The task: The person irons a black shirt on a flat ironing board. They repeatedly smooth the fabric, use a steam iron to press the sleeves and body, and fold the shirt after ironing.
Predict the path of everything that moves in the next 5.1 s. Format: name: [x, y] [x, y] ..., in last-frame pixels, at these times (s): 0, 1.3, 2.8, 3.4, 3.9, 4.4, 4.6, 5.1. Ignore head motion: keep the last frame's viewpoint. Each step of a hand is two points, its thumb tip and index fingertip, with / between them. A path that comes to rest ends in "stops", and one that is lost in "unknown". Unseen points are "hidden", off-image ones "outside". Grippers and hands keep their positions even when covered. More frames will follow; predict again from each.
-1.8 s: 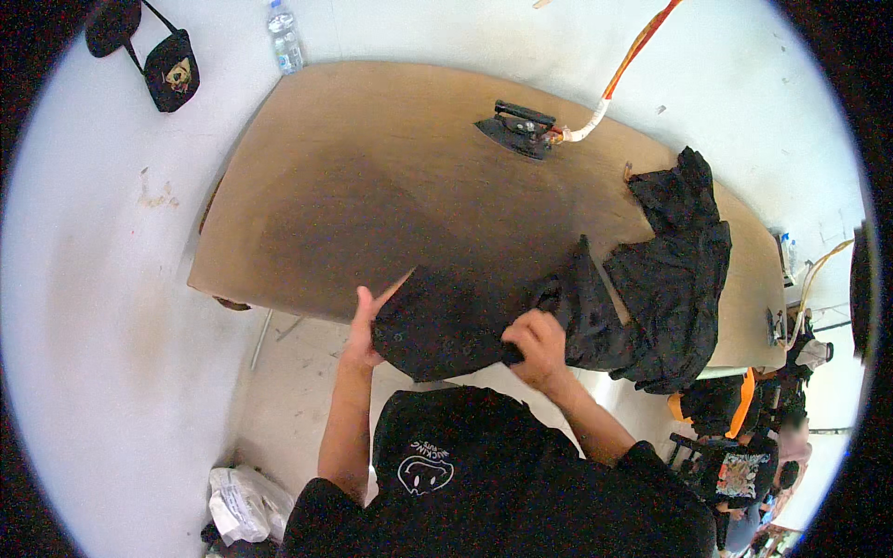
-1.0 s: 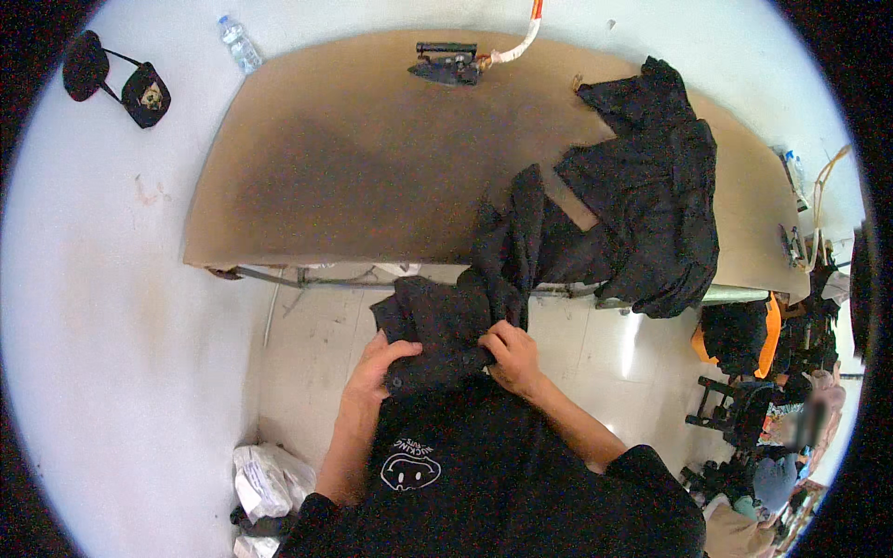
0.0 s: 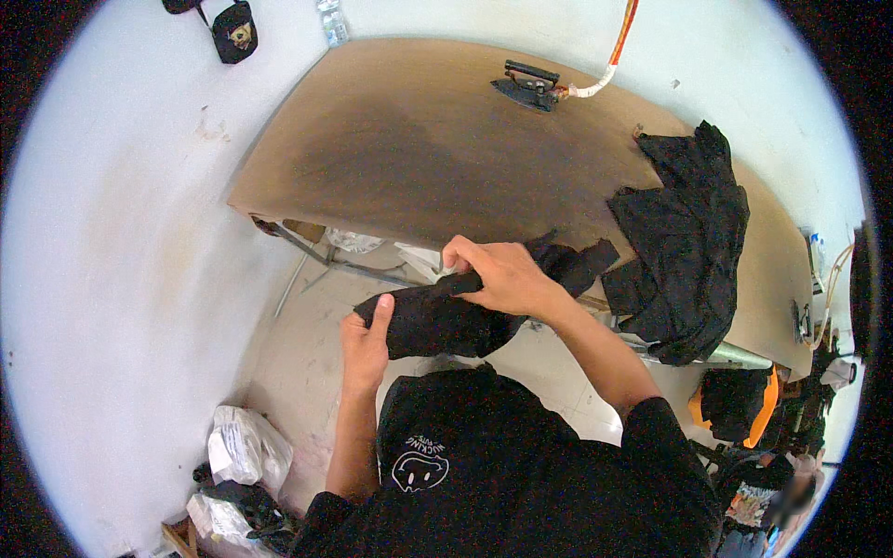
black long-sleeved shirt: [453, 318] [367, 180] [460, 147] [459, 127] [436, 120] [432, 142] [429, 133] [401, 149]
black steam iron with hose: [529, 88] [529, 88] [529, 88] [529, 88] [526, 95] [565, 171] [503, 167] [492, 121]
left hand: [385, 296]/[403, 309] [262, 93]/[252, 107] [424, 124]/[419, 113] [567, 191]/[572, 165] [518, 181]/[514, 157] [367, 173]/[391, 136] [381, 178]/[399, 136] [374, 105]/[363, 111]
right hand: [454, 299]/[459, 279] [571, 240]/[565, 231] [577, 201]/[585, 203] [575, 165]/[587, 162] [518, 87]/[529, 90] [546, 171]/[561, 170] [478, 165]/[500, 167] [471, 108]/[498, 115]

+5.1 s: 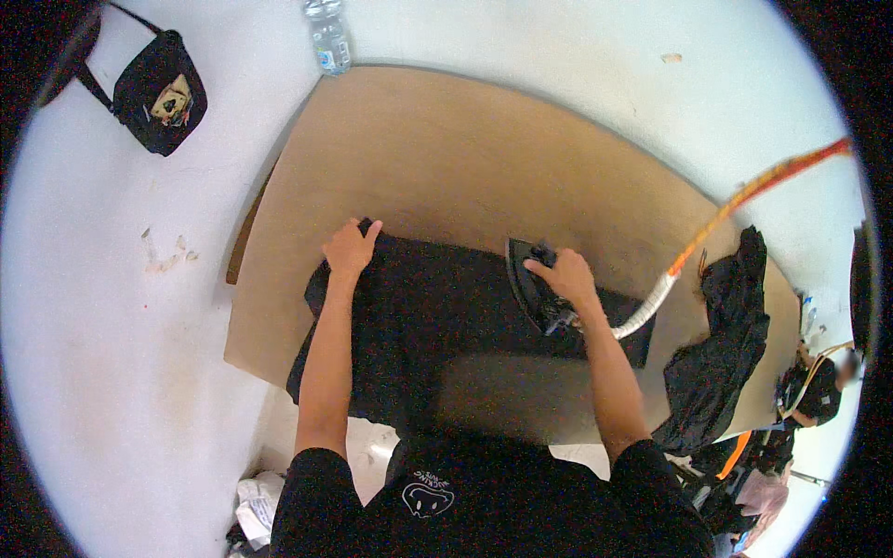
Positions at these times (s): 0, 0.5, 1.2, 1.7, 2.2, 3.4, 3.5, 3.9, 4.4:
black long-sleeved shirt: [419, 307] [413, 334] [430, 299] [425, 319] [522, 389] [584, 488] [621, 521] [610, 485] [561, 375]
black steam iron with hose: [540, 286] [431, 264] [509, 352] [587, 305] [613, 279] stops
left hand: [372, 222]/[355, 222] [371, 218]/[362, 221] [380, 238]/[362, 210] [300, 310]/[285, 309] [488, 398]/[490, 386] [459, 506]/[464, 493] [461, 507]/[468, 498] [405, 439]/[418, 401] [277, 352]/[283, 337]
right hand: [518, 269]/[544, 267] [402, 253]/[434, 244] [487, 360]/[509, 349] [585, 290]/[603, 288] [532, 358]/[544, 337] [694, 529]/[701, 511] outside [725, 410]/[723, 403] [599, 313]/[600, 316]

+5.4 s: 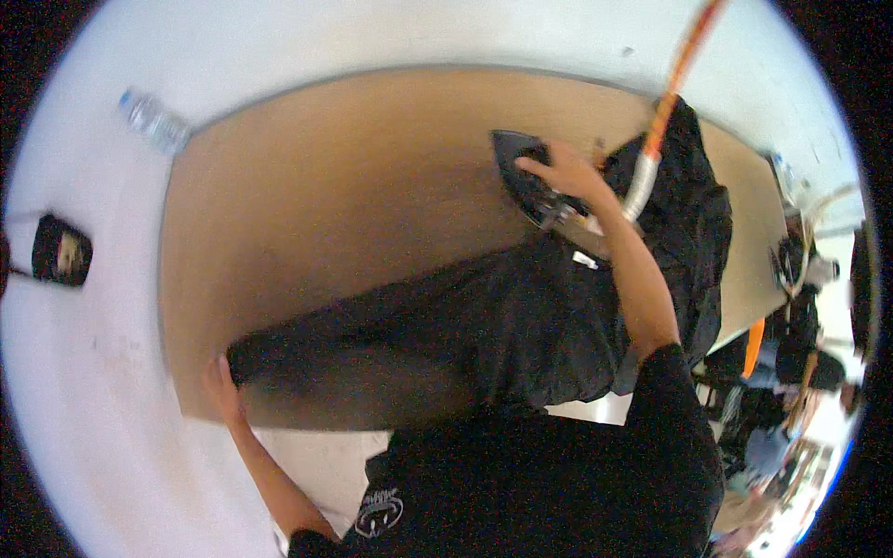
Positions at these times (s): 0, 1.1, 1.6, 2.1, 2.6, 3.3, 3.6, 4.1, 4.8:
black long-sleeved shirt: [502, 321] [450, 318] [435, 323] [434, 311] [391, 338] [398, 305] [457, 295] [501, 315] [514, 360]
black steam iron with hose: [537, 184] [492, 169] [492, 169] [488, 216] [302, 303] [272, 350] [368, 330] [490, 179] [483, 164]
left hand: [224, 361]/[221, 361] [244, 311]/[241, 315] [245, 298]/[242, 303] [255, 313]/[253, 318] [263, 323]/[256, 322] [212, 306]/[208, 301] [270, 290]/[255, 268] [308, 256]/[292, 243] [346, 326]/[338, 322]
right hand: [517, 165]/[528, 151] [468, 181]/[475, 176] [463, 290]/[452, 246] [468, 214]/[483, 199] [285, 304]/[311, 274] [256, 374]/[276, 350] [342, 351]/[374, 328] [464, 171]/[486, 156] [628, 339]/[635, 333]

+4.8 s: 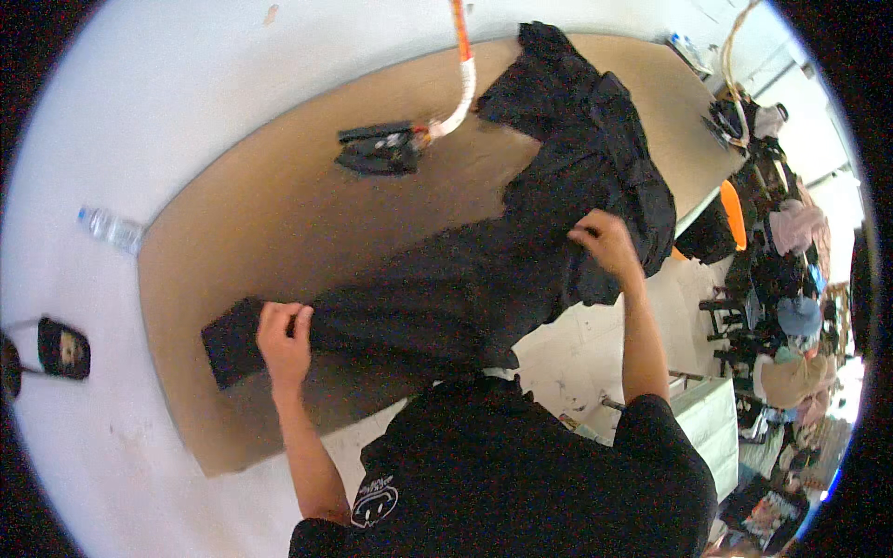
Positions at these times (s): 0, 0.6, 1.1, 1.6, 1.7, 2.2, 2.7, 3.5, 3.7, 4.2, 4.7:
black long-sleeved shirt: [467, 293] [383, 397] [369, 309] [368, 311] [365, 310] [367, 318] [388, 312] [370, 336] [355, 350] [357, 291] [357, 291]
black steam iron with hose: [380, 149] [380, 149] [380, 149] [380, 149] [380, 149] [380, 149] [375, 152] [322, 270] [364, 339] [353, 381] [282, 429]
left hand: [301, 311]/[295, 311] [197, 437]/[196, 441] [251, 387]/[241, 386] [290, 402]/[279, 404] [294, 410]/[287, 413] [290, 362]/[277, 356] [354, 283]/[332, 261] [311, 432]/[298, 425] [316, 434]/[305, 429] [265, 431]/[269, 431] [244, 449]/[239, 447]
right hand: [576, 234]/[581, 227] [571, 245]/[576, 224] [551, 276]/[535, 252] [482, 288]/[497, 275] [484, 297]/[495, 290] [419, 270]/[427, 260] [357, 146]/[367, 126] [311, 265]/[330, 238] [353, 331]/[369, 304] [350, 383]/[360, 349] [278, 437]/[287, 406]

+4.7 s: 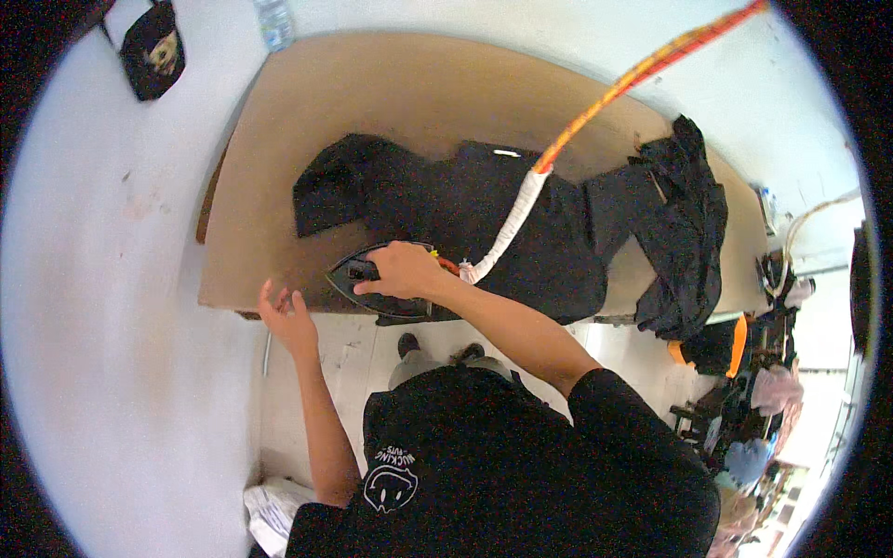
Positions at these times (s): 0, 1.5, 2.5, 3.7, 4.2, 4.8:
black long-sleeved shirt: [488, 230] [488, 230] [484, 245] [477, 167] [486, 166] [466, 178]
black steam iron with hose: [384, 279] [549, 279] [647, 222] [647, 222] [594, 185] [570, 261]
left hand: [288, 288]/[281, 284] [570, 236]/[578, 227] [394, 179]/[387, 170] [560, 267]/[562, 240] [558, 275]/[553, 245] [468, 247]/[453, 223]
right hand: [361, 289]/[382, 266] [513, 270]/[520, 267] [566, 196]/[574, 179] [620, 140]/[624, 130] [543, 169]/[551, 169] [542, 260]/[546, 247]

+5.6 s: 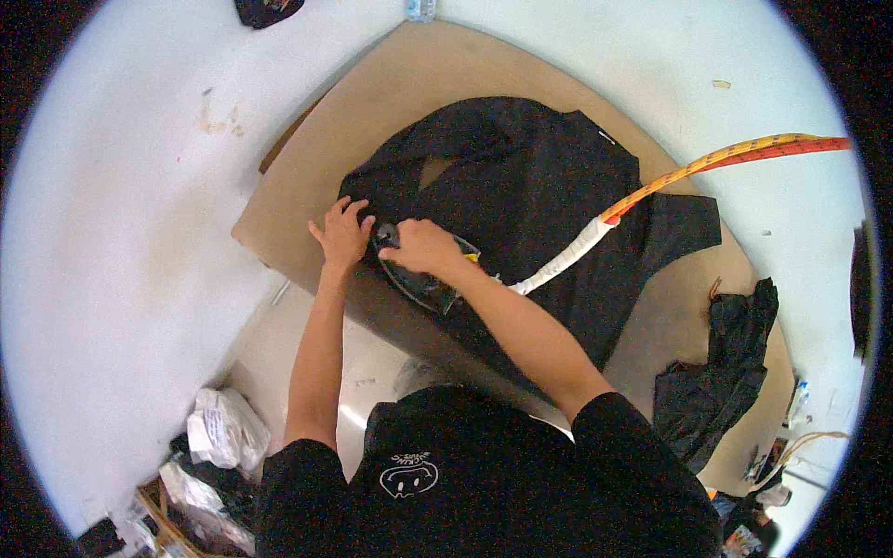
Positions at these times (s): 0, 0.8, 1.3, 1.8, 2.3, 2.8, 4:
black long-sleeved shirt: [523, 223] [528, 201] [535, 209] [495, 214] [538, 258] [527, 248] [428, 331]
black steam iron with hose: [423, 265] [402, 261] [448, 199] [392, 278] [564, 416] [614, 395] [648, 355]
left hand: [368, 213]/[357, 199] [477, 138]/[480, 114] [375, 263]/[367, 261] [355, 233]/[340, 226] [356, 244]/[339, 241] [337, 209]/[326, 207] [387, 218]/[392, 203]
right hand: [377, 259]/[402, 245] [371, 278]/[400, 278] [446, 186]/[464, 200] [356, 288]/[382, 274] [539, 414]/[556, 398] [611, 372]/[630, 365] [468, 411]/[486, 410]

